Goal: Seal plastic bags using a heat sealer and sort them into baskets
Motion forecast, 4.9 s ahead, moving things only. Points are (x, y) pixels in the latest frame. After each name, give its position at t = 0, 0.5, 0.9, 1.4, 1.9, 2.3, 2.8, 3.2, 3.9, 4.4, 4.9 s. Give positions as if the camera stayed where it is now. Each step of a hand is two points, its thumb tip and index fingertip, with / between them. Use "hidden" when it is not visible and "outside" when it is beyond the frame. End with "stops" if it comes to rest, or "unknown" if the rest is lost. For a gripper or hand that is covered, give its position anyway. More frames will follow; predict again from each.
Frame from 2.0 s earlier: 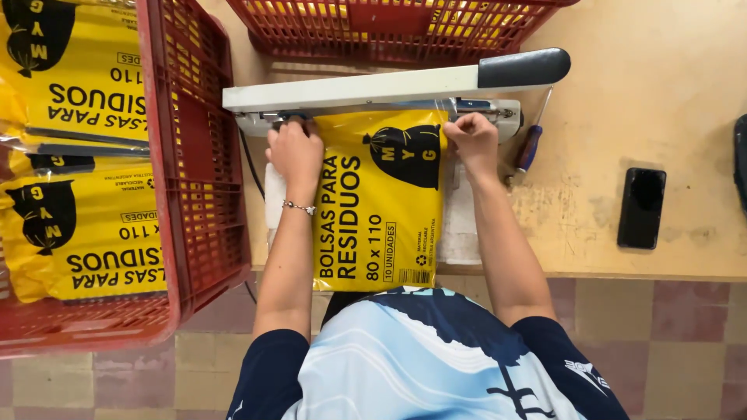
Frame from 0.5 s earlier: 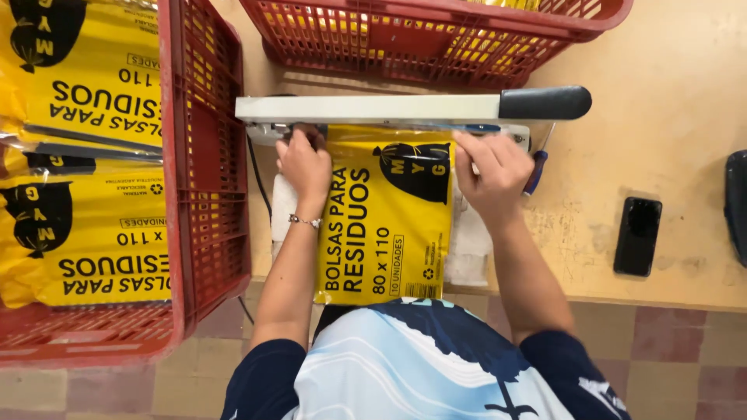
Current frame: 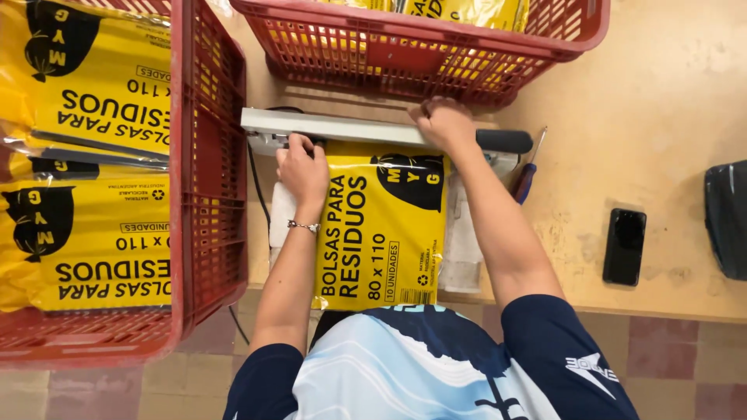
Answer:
yellow pack of trash bags: (381, 225) (379, 226) (379, 226) (381, 225) (380, 226) (382, 222) (382, 226) (365, 236) (361, 57) outside outside
yellow pack of trash bags: (91, 77) (91, 77) (91, 77) (91, 77) (91, 77) (91, 77) (91, 77) (91, 77) (91, 77) (91, 77) (115, 79)
left hand: (318, 147)/(308, 149) (342, 196)/(315, 184) (343, 190)/(318, 191) (345, 188)/(322, 195) (346, 189)/(323, 196) (354, 189)/(324, 193) (346, 208)/(329, 204) (315, 247)/(300, 249) (27, 261)/(59, 266) (103, 136)/(100, 151) (109, 106)/(84, 129)
right hand: (409, 112)/(424, 121) (392, 126)/(414, 128) (393, 125)/(417, 126) (394, 124)/(416, 124) (393, 125)/(417, 125) (397, 126)/(417, 124) (437, 175)/(444, 157) (405, 261)/(413, 233) (468, 95)/(496, 74) outside (424, 178)/(421, 158)

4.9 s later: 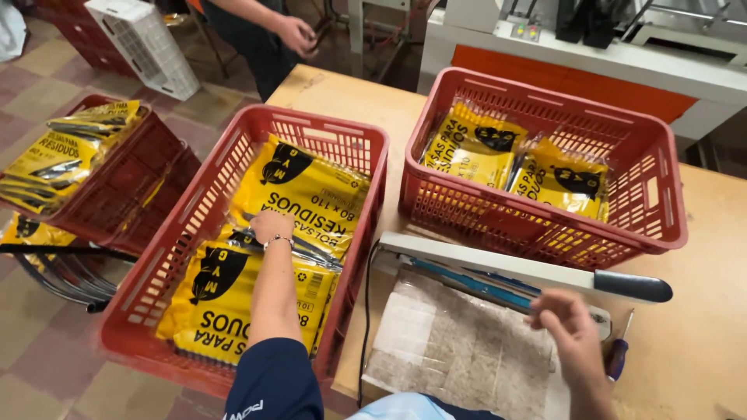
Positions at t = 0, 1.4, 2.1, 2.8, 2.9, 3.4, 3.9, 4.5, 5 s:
heat sealer with white lever arm: (523, 267) (523, 267) (523, 267) (523, 267) (523, 267) (523, 267) (491, 275) (498, 267) (506, 261)
yellow pack of trash bags: (303, 196) (488, 358) (465, 363) (466, 357) (466, 349) (472, 354) (465, 355) (475, 349) (477, 344)
left hand: (293, 211)/(268, 221) (426, 346)/(427, 332) (433, 277)/(426, 279) (423, 282)/(421, 276) (422, 279)/(421, 274) (422, 279)/(419, 276) (425, 278)/(420, 274) (432, 303)/(416, 298) (434, 310)/(417, 309)
right hand: (542, 315)/(539, 298) (513, 355)/(521, 345) (532, 313)/(535, 308) (537, 306)/(539, 307) (538, 302)/(538, 300) (549, 291)/(549, 290) (512, 264)/(516, 268) (497, 269)/(513, 276) (495, 272)/(513, 276)

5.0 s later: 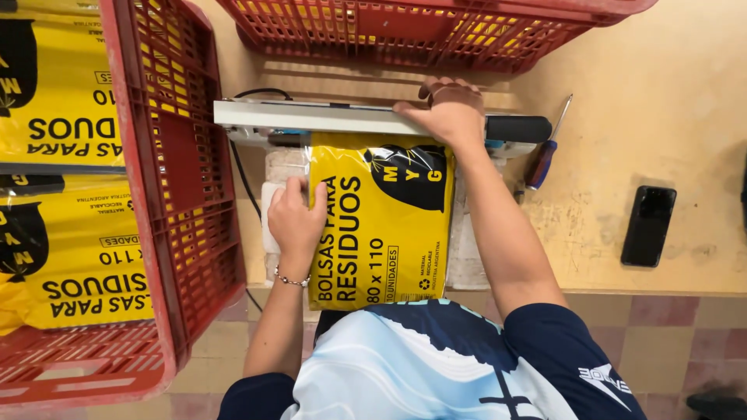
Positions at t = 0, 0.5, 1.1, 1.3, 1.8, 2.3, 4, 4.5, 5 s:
heat sealer with white lever arm: (382, 120) (384, 120) (383, 135) (384, 157) (574, 410) stops
yellow pack of trash bags: (379, 219) (380, 220) (380, 217) (381, 216) (384, 213) (339, 172) outside stops
yellow pack of trash bags: (56, 96) (56, 96) (56, 96) (56, 96) (56, 96) (56, 96) hidden (358, 260) (382, 230)
left hand: (326, 185)/(307, 189) (322, 186)/(310, 191) (340, 188)/(308, 187) (344, 189)/(309, 188) (331, 203)/(323, 206) (253, 286)/(214, 282) unknown
right hand: (394, 110)/(422, 103) (390, 108)/(427, 102) (393, 107)/(424, 104) (395, 107)/(421, 105) (434, 180)/(441, 160) (428, 224)/(433, 209) (347, 268)/(355, 224) (425, 230)/(442, 204) (450, 156)/(456, 147)

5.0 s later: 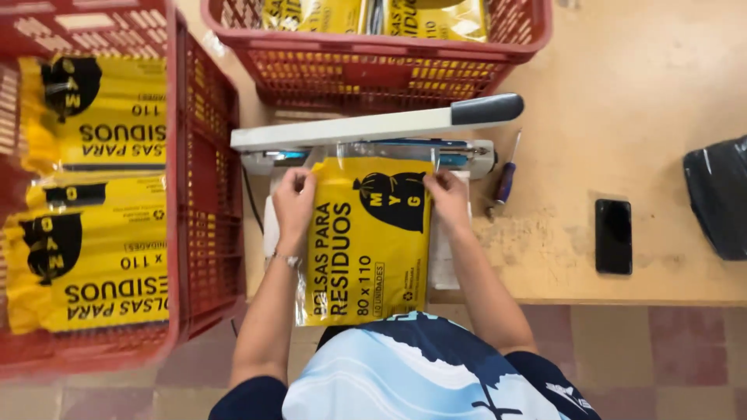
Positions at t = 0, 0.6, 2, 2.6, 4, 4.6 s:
heat sealer with white lever arm: (377, 126) (377, 126) (377, 121) (364, 138) (365, 137) (363, 143)
left hand: (313, 175)/(311, 173) (304, 165)/(300, 166) (297, 168)/(293, 163) (301, 163)/(292, 163) (336, 194)/(310, 194) (336, 194)/(309, 192)
right hand: (422, 176)/(428, 171) (422, 157)/(429, 156) (371, 95)/(391, 105) (383, 118)/(396, 126) (366, 129)/(393, 133) (369, 131)/(391, 134)

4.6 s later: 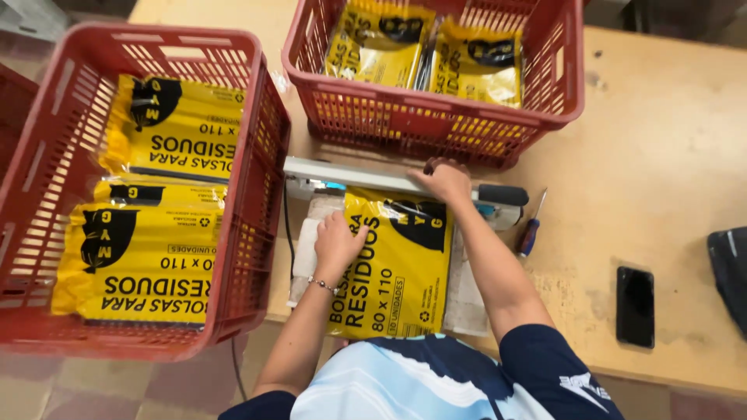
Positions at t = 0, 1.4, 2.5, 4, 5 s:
heat sealer with white lever arm: (404, 183) (417, 168) stops
yellow pack of trash bags: (391, 264) (421, 89) (373, 58) stops
yellow pack of trash bags: (175, 128) (175, 128) (199, 123) (394, 260) (397, 261)
left hand: (369, 227)/(343, 222) (187, 225)/(173, 217) (179, 139)/(175, 142) (355, 201)/(355, 202) (343, 191)/(339, 195)
right hand: (408, 173)/(427, 178) (482, 69)/(491, 40) (458, 261)/(454, 256) (452, 212)/(456, 208) (461, 198)/(459, 197)

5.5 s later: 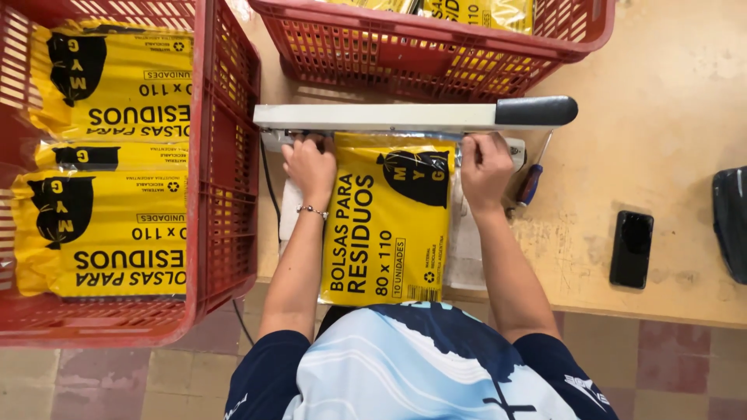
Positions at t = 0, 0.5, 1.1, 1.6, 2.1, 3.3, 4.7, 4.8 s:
heat sealer with white lever arm: (414, 115) (406, 113) (392, 125) (387, 127) (390, 126) (391, 130) (533, 116) (533, 116)
yellow pack of trash bags: (388, 219) (385, 219) (381, 219) (381, 215) (381, 216) (389, 218) (399, 53) outside
left hand: (325, 140)/(319, 146) (421, 198)/(410, 160) (446, 224)/(442, 175) (430, 213)/(425, 172) (345, 189)/(315, 173) (352, 190)/(330, 189) (208, 257)/(173, 238) (163, 235)/(142, 218)
right hand: (466, 133)/(465, 139) (413, 88)/(429, 93) (413, 108)/(425, 110) (405, 116)/(424, 114) (398, 118)/(421, 119) (400, 121)/(426, 122) (456, 79)/(497, 47) outside

